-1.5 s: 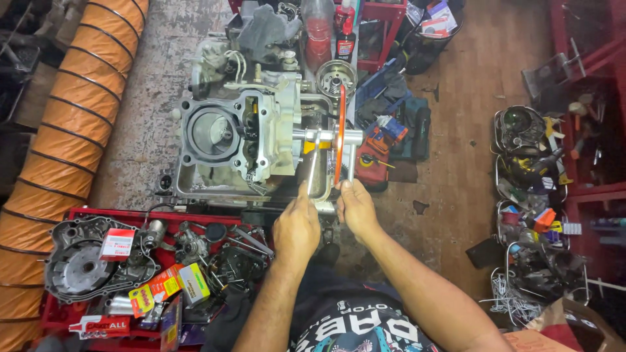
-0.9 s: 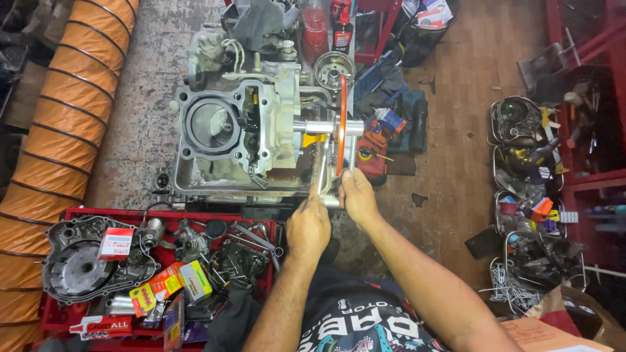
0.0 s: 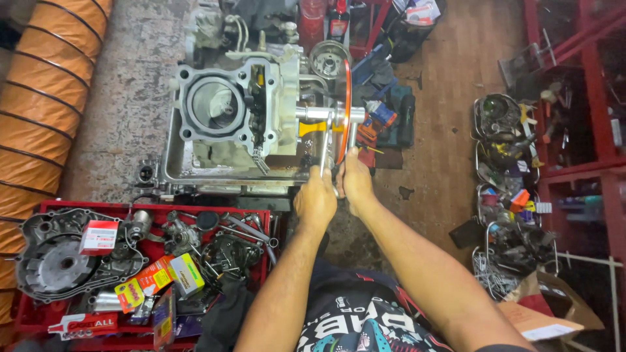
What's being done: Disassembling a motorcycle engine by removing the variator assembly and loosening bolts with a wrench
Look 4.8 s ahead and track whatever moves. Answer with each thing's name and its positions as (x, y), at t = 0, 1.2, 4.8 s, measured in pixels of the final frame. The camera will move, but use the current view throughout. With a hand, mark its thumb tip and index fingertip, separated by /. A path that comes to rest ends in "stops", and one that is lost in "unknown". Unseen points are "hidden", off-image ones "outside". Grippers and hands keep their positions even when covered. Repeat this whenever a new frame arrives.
large open-end wrench: (352, 139) (354, 138) (553, 107)
left hand: (326, 170)/(324, 176) (328, 167)/(323, 169) (520, 95)/(505, 101)
right hand: (354, 150)/(339, 174) (353, 151)/(336, 170) (539, 118)/(535, 113)

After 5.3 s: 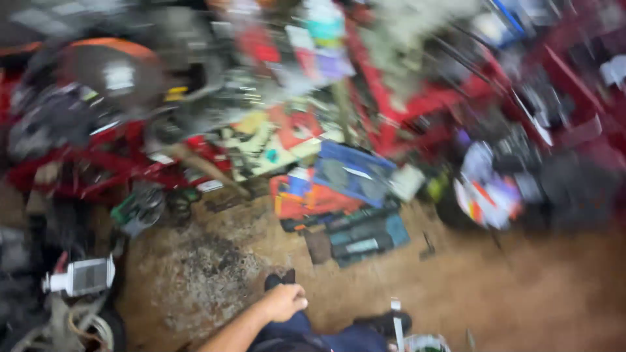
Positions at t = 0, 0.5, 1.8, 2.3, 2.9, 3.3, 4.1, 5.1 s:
large open-end wrench: (398, 330) (157, 244) hidden hidden hidden hidden hidden hidden
orange-rimmed metal disc with hub: hidden (147, 68) (147, 85) (110, 63) stops
metal timing chain: hidden hidden hidden (29, 14) outside outside outside outside
left hand: (306, 301)/(304, 295) (176, 247)/(181, 248) (85, 66)/(88, 57) (21, 14)/(20, 11) outside outside (3, 3)/outside outside
right hand: (366, 332)/(371, 326) (163, 269)/(165, 243) (162, 111)/(177, 102) (152, 61)/(163, 53) (153, 43)/(127, 36) (126, 46)/(112, 32) (126, 33)/(123, 31) (116, 28)/(120, 33)

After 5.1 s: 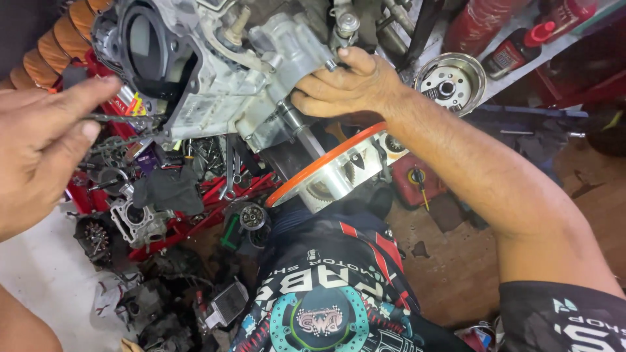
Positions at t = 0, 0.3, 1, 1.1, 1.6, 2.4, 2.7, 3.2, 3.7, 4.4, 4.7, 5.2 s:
metal timing chain: (122, 122) (135, 134) (111, 93) (107, 90) (126, 104) (114, 63) (139, 64) (127, 122) (162, 99) (161, 125) (166, 117) (270, 119)
left hand: (98, 125)/(120, 90) (119, 140)/(134, 99) (28, 75)/(50, 65) outside/(26, 60) (74, 93)/(92, 82) (17, 38)/(49, 19) (60, 48)/(85, 31) (74, 121)/(85, 105) (116, 101)/(135, 88) (146, 127)/(144, 109) (148, 128)/(160, 74) (252, 175)/(257, 143)
right hand: (305, 93)/(302, 96) (298, 90)/(293, 87) (307, 98)/(308, 95) (305, 99)/(303, 95) (318, 95)/(313, 94) (306, 102)/(305, 103) (295, 96)/(297, 99) (306, 85)/(305, 90) (308, 89)/(312, 97) (295, 92)/(295, 86) (297, 86)/(297, 81) (297, 89)/(295, 91)

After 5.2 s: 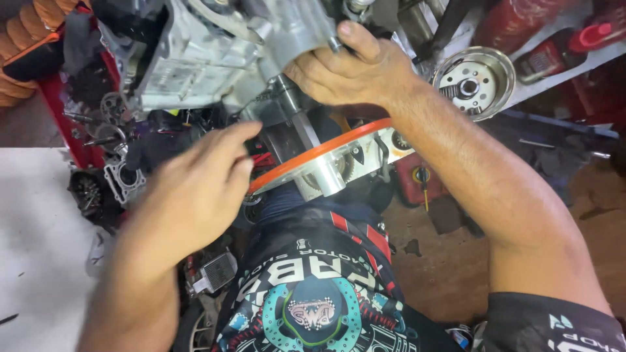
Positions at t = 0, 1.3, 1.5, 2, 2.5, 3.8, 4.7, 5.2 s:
left hand: (235, 155)/(245, 121) (320, 128)/(276, 69) (321, 133)/(274, 77) (313, 120)/(278, 87) (315, 125)/(290, 94) (303, 134)/(268, 103) (282, 138)/(277, 93) (284, 139)/(280, 96)
right hand: (298, 65)/(296, 67) (306, 56)/(297, 60) (314, 57)/(309, 64) (317, 61)/(306, 63) (314, 59)/(303, 59) (317, 60)/(299, 59) (316, 62)/(299, 61) (313, 64)/(302, 61)

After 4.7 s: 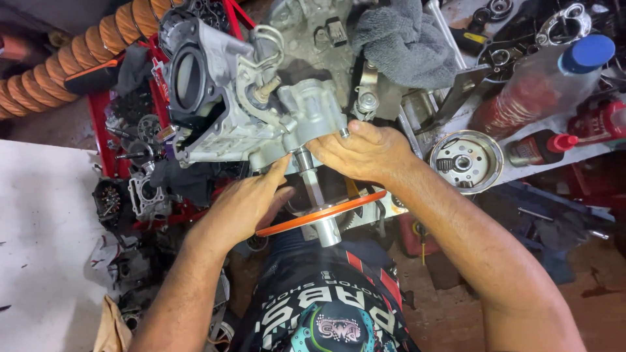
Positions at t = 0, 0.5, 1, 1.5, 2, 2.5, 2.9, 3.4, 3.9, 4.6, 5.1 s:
left hand: (286, 193)/(288, 154) (287, 193)/(289, 157) (281, 201)/(287, 167) (268, 210)/(279, 186) (257, 216)/(265, 199) (207, 204)/(205, 191) (236, 204)/(242, 190) (239, 204)/(246, 191) (242, 210)/(241, 195) (211, 142)/(191, 107) (217, 134)/(209, 103)
right hand: (321, 142)/(308, 137) (318, 143)/(310, 138) (318, 143)/(309, 136) (322, 143)/(314, 138) (410, 182)/(398, 173) (421, 289)/(435, 285) (370, 298)/(379, 292) (371, 320)/(379, 317) outside (451, 301)/(455, 296) (297, 185)/(306, 165)

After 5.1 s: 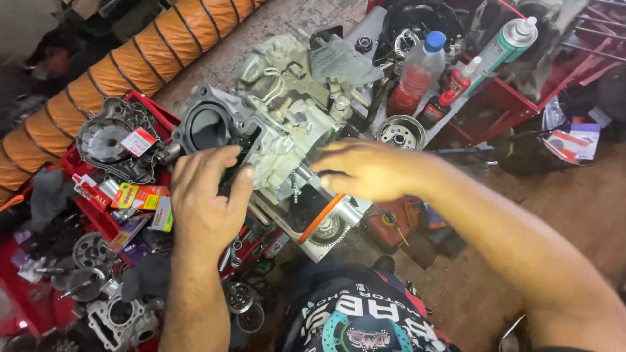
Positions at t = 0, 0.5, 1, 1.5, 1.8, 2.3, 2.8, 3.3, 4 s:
metal timing chain: (295, 186) (295, 186) (295, 186) hidden hidden hidden hidden hidden (283, 166)
left hand: (249, 168)/(235, 146) (250, 186)/(238, 154) (249, 196)/(237, 165) (238, 223)/(220, 203) (237, 240)/(249, 225) (278, 196)/(291, 176) (312, 191)/(300, 167) (321, 196)/(314, 176) (269, 206)/(266, 177)
right hand: (325, 181)/(317, 170) (304, 172)/(301, 169) (319, 169)/(312, 164) (447, 216)/(433, 205) (454, 241)/(446, 233) (471, 260)/(463, 253) (458, 271)/(453, 267) (444, 276)/(442, 270) (420, 274)/(421, 267)

